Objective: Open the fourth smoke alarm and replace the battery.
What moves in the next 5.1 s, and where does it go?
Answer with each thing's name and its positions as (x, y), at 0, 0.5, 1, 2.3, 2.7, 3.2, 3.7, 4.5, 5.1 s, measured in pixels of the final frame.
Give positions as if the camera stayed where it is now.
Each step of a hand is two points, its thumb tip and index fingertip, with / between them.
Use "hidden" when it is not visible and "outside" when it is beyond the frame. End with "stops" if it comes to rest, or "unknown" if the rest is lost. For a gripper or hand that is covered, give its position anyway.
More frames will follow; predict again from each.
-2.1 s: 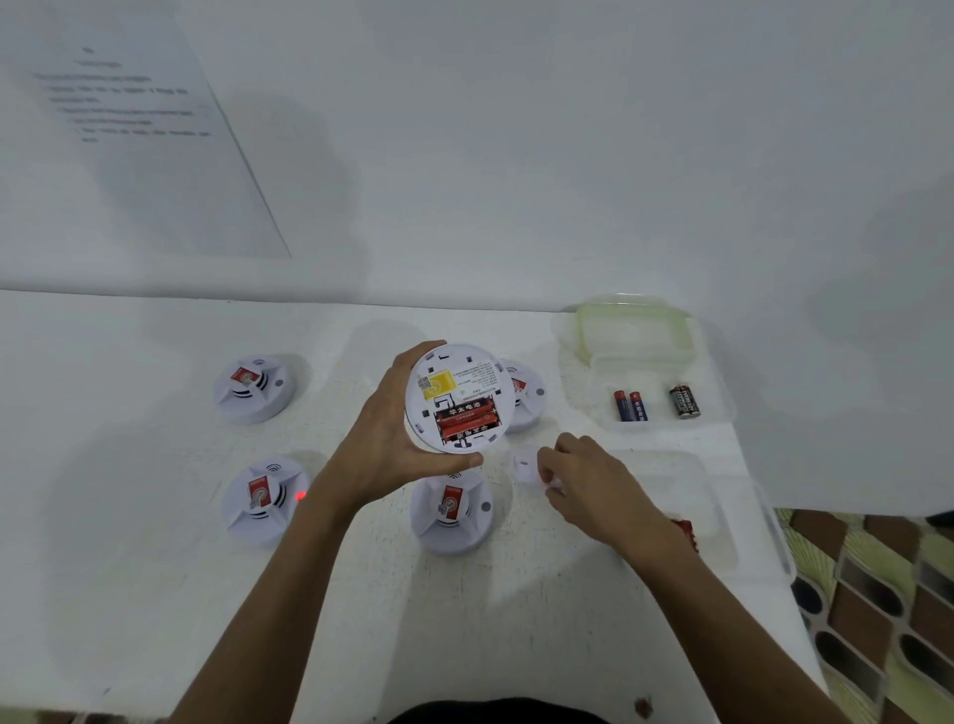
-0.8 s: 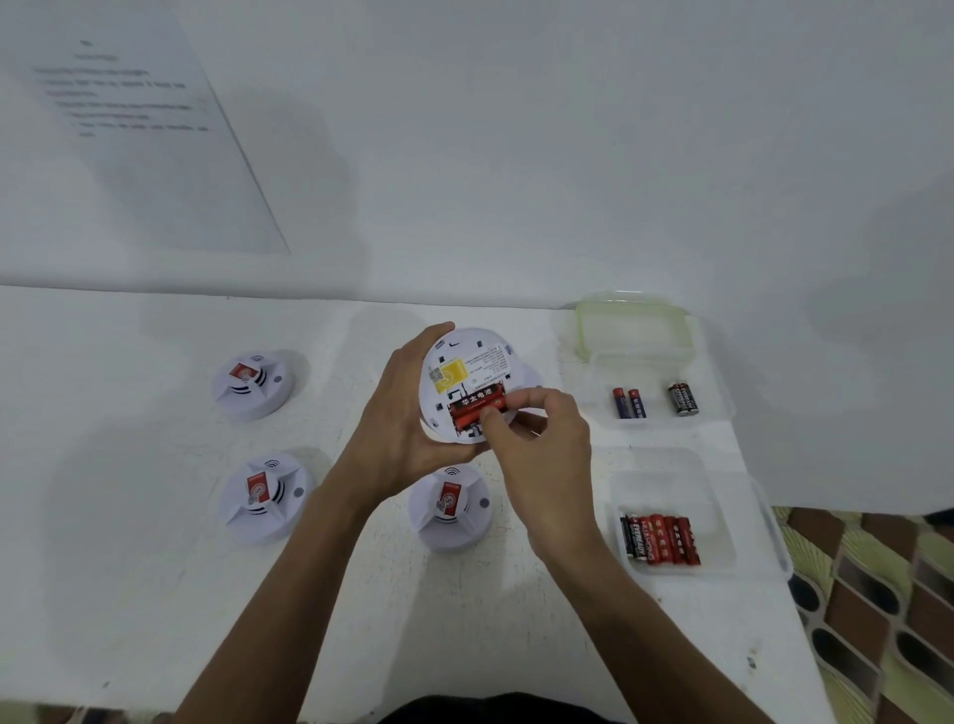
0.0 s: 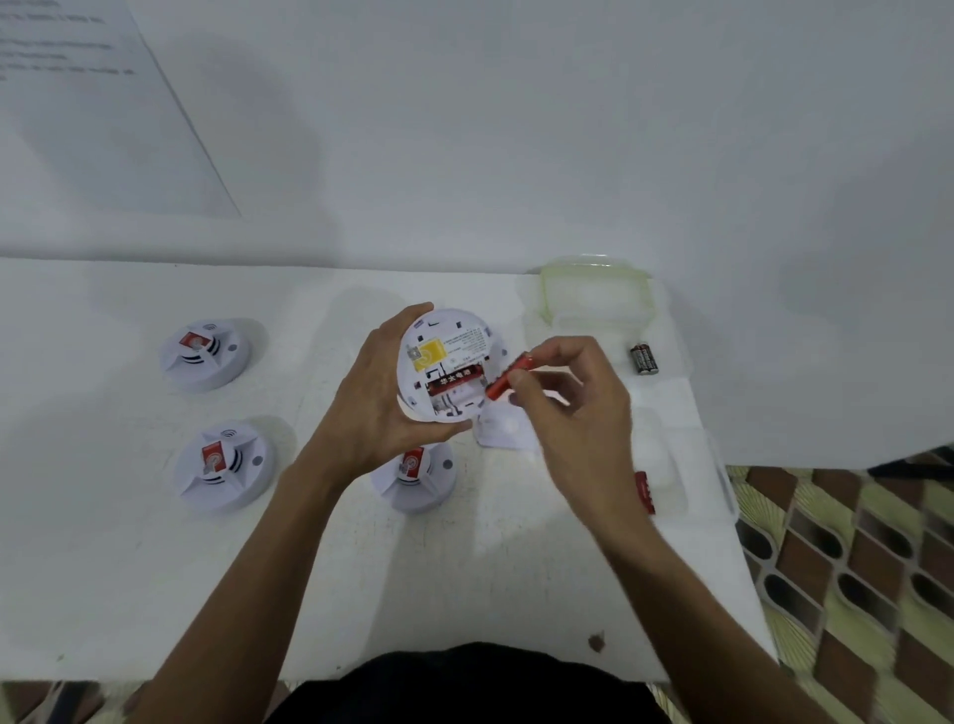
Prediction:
white round smoke alarm: (449, 364) (459, 381) (461, 381) (446, 404) (456, 391) (456, 391) (450, 389) (435, 385) (434, 385)
red AA battery: (508, 376) (661, 465) (659, 492) stops
red AA battery: (455, 379) (480, 401) (485, 402) hidden (515, 395) (672, 470) (675, 478) (681, 491) (681, 491)
left hand: (490, 416)/(456, 324) (482, 438)/(455, 324) (481, 439)/(455, 326) (502, 444)/(496, 334) (476, 456)/(458, 338) (474, 454)/(448, 338) (468, 451)/(446, 337) (455, 445)/(424, 332) (454, 446)/(424, 334)
right hand: (518, 375)/(529, 361) (660, 454)/(657, 448) (674, 469)/(648, 458) (478, 418)/(457, 417) (514, 394)/(519, 379) (662, 459)/(660, 452) (673, 473)/(656, 459) (592, 353)/(591, 337) (580, 347)/(583, 339)

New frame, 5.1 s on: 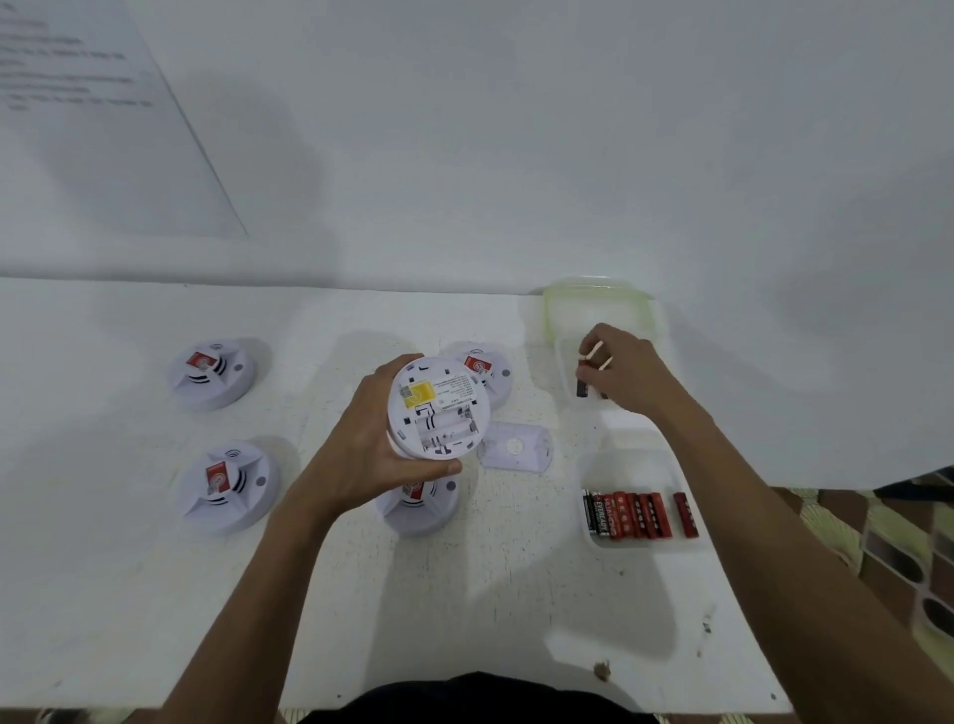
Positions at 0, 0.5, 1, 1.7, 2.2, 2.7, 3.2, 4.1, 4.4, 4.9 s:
white round smoke alarm: (438, 408) (444, 406) (440, 407) (445, 405) (446, 406) (444, 402) (447, 400) (441, 394) (426, 394) (411, 398)
blue and red AA battery: (581, 382) (473, 403) (464, 409) (453, 416) (450, 419) (447, 411) (445, 415) (438, 409) (425, 407) (410, 411)
blue and red AA battery: (603, 387) (603, 387) (603, 387) (602, 387) (602, 387) (547, 358) (467, 425) (446, 427) (439, 423) (424, 425)
left hand: (458, 468)/(429, 357) (475, 460)/(454, 352) (471, 465)/(446, 353) (470, 464)/(444, 349) (469, 464)/(439, 351) (471, 457)/(444, 346) (501, 451)/(476, 345) (468, 437)/(433, 345) (455, 453)/(407, 341) (438, 457)/(389, 349)
right hand: (582, 369)/(585, 361) (488, 405)/(486, 389) (467, 435)/(446, 420) (499, 395)/(480, 365) (595, 380)/(594, 362) (543, 362)/(551, 342) (475, 420)/(492, 409) (466, 427)/(473, 402) (487, 395)/(485, 370) (504, 459)/(493, 409)

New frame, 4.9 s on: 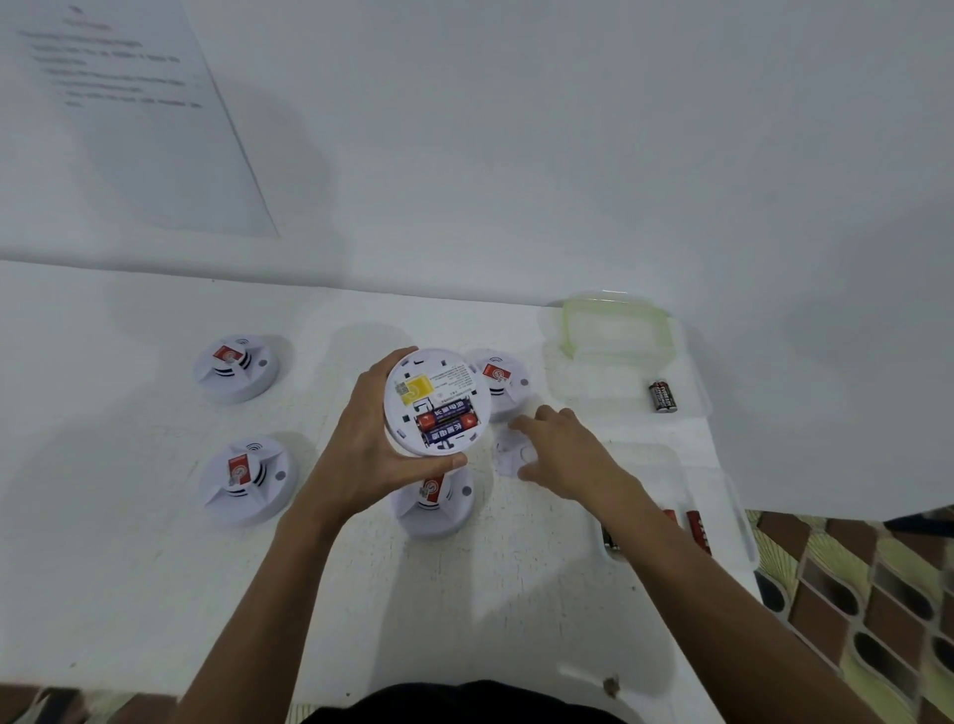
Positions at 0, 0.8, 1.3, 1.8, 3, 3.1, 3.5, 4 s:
white round smoke alarm: (437, 402) (445, 403) (441, 403) (443, 403) (437, 402) (443, 401) (474, 399) (472, 401)
white plastic back plate: (514, 452) (513, 381) (461, 398) (452, 399) (447, 398) hidden hidden hidden
left hand: (461, 460)/(417, 352) (472, 461)/(437, 348) (484, 453)/(470, 364) (491, 451)/(466, 359) (472, 456)/(439, 343) (477, 456)/(436, 335) (504, 430)/(447, 341) (486, 438)/(468, 325)
right hand: (520, 468)/(510, 418) (488, 384)/(514, 378) (441, 417)/(457, 377) (430, 416)/(448, 383) (466, 389)/(454, 367) (465, 389)/(453, 359) (506, 391)/(494, 340) (517, 402)/(498, 342)

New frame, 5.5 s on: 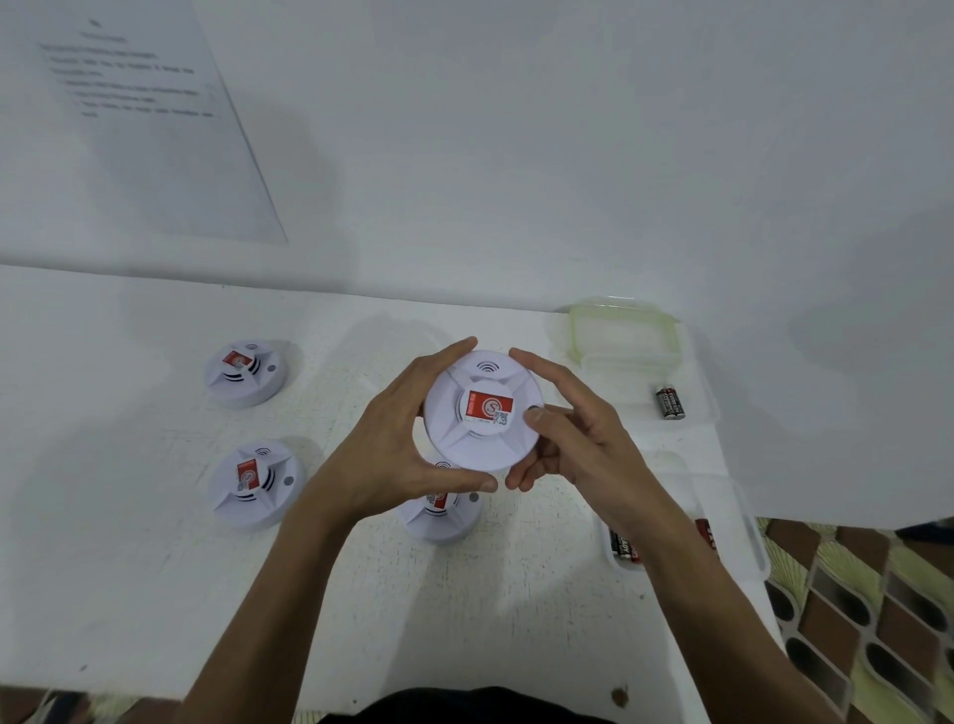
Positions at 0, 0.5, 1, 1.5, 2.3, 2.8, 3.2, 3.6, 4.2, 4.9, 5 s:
white round smoke alarm: (483, 409) (480, 412) (480, 413) (482, 415) (481, 422) (481, 421) (480, 422) (474, 423) (412, 404) (388, 380) (388, 382)
left hand: (494, 475)/(475, 346) (489, 471)/(470, 349) (489, 473)/(470, 353) (490, 478)/(472, 355) (492, 485)/(476, 359) (490, 486)/(473, 359) (489, 486)/(473, 360) (483, 486)/(464, 359) (412, 457)/(386, 350) (382, 420)/(371, 364) (383, 418)/(373, 367)
right hand: (530, 411)/(512, 356) (502, 464)/(507, 356) (502, 462)/(507, 359) (500, 464)/(510, 363) (500, 468)/(508, 367) (497, 468)/(507, 368) (499, 468)/(509, 368) (491, 471)/(504, 367) (416, 453)/(437, 366) (376, 411)/(399, 362) (380, 412)/(401, 368)

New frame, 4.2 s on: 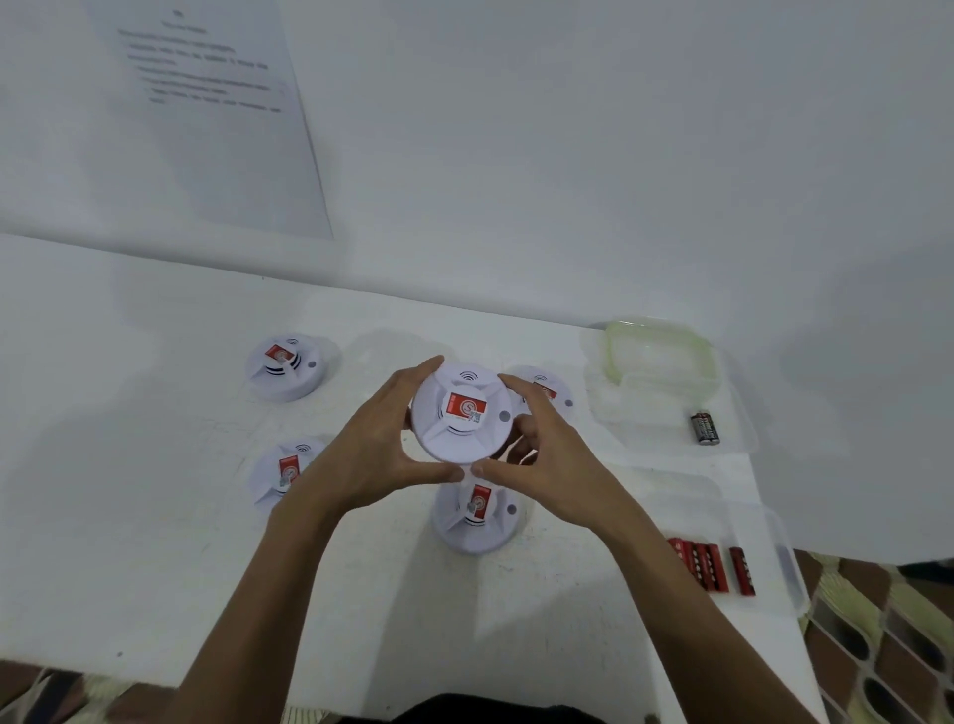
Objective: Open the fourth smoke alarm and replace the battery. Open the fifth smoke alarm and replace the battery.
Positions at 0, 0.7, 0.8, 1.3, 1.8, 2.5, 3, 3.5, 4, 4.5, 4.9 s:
white round smoke alarm: (462, 412) (425, 383) stops
white round smoke alarm: (286, 366) (286, 366) (286, 366) (286, 366) (290, 366) (341, 354) (465, 394) (548, 415) (560, 411) (564, 417) (573, 433)
white plastic back plate: hidden hidden hidden hidden hidden hidden (481, 391) (574, 414) (588, 410) (595, 417) (602, 432)
left hand: (468, 466)/(446, 358) (424, 424)/(413, 367) (425, 423)/(414, 370) (403, 418)/(400, 358) (304, 402)/(272, 335) (364, 397)/(324, 304) (486, 454)/(462, 345) (571, 468)/(551, 359) (595, 448)/(576, 349) (588, 469)/(573, 363) (608, 467)/(589, 373)
right hand: (470, 462)/(493, 376) (418, 415)/(440, 367) (421, 416)/(441, 373) (439, 395)/(451, 357) (327, 368)/(323, 359) (388, 353)/(371, 332) (480, 394)/(493, 364) (533, 445)/(588, 373) (549, 445)/(589, 367) (559, 453)/(606, 390) (589, 425)/(615, 419)

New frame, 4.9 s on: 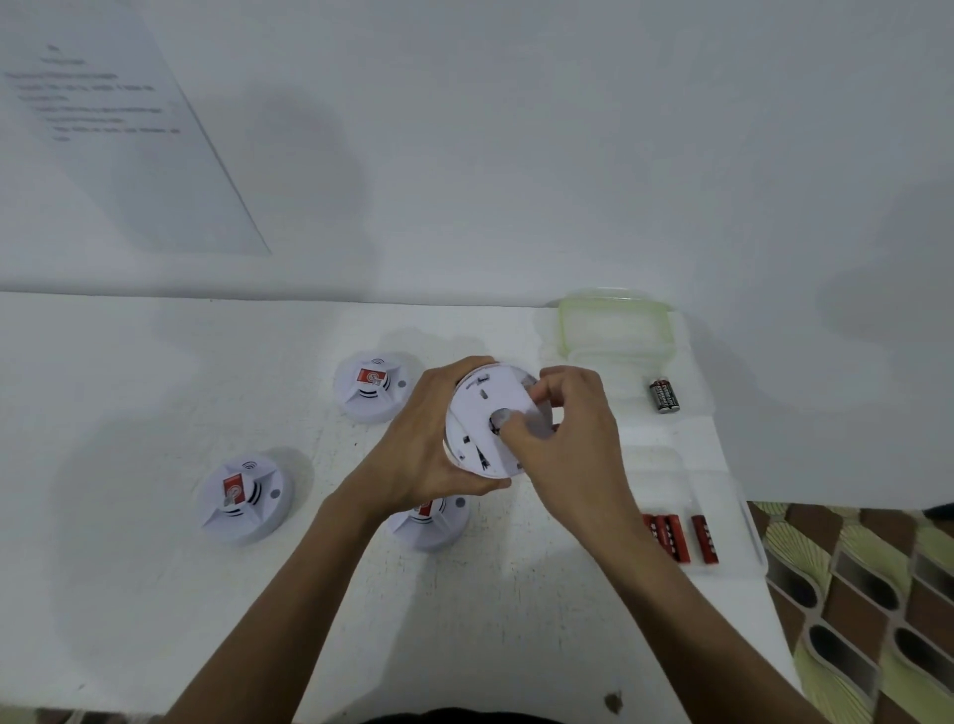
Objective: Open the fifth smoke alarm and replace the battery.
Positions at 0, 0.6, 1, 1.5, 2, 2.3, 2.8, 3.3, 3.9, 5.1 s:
white round smoke alarm: (492, 421) (448, 401) (440, 395) (444, 399) (453, 396) (464, 397) (468, 392) (486, 413) (487, 427) (480, 428)
white plastic back plate: (499, 419) (530, 391) (527, 428) (522, 477) stops
green AA battery: hidden (465, 425) (458, 419) (460, 423) (470, 422) (476, 421) (490, 415) (611, 445) hidden (711, 550)
left hand: (515, 454)/(497, 358) (473, 458)/(439, 352) (465, 453)/(431, 345) (467, 459)/(427, 348) (492, 451)/(453, 340) (492, 447)/(451, 346) (499, 440)/(460, 341) (512, 465)/(493, 361) (509, 483)/(485, 371) (502, 486)/(471, 370)
right hand: (502, 412)/(526, 403) (552, 393)/(563, 394) (532, 453)/(530, 454) (518, 417)/(520, 419) (480, 423)/(488, 407) (485, 414)/(497, 401) (496, 413)/(513, 412) (613, 441)/(622, 424) (722, 516)/(711, 506) (676, 462)/(655, 456)

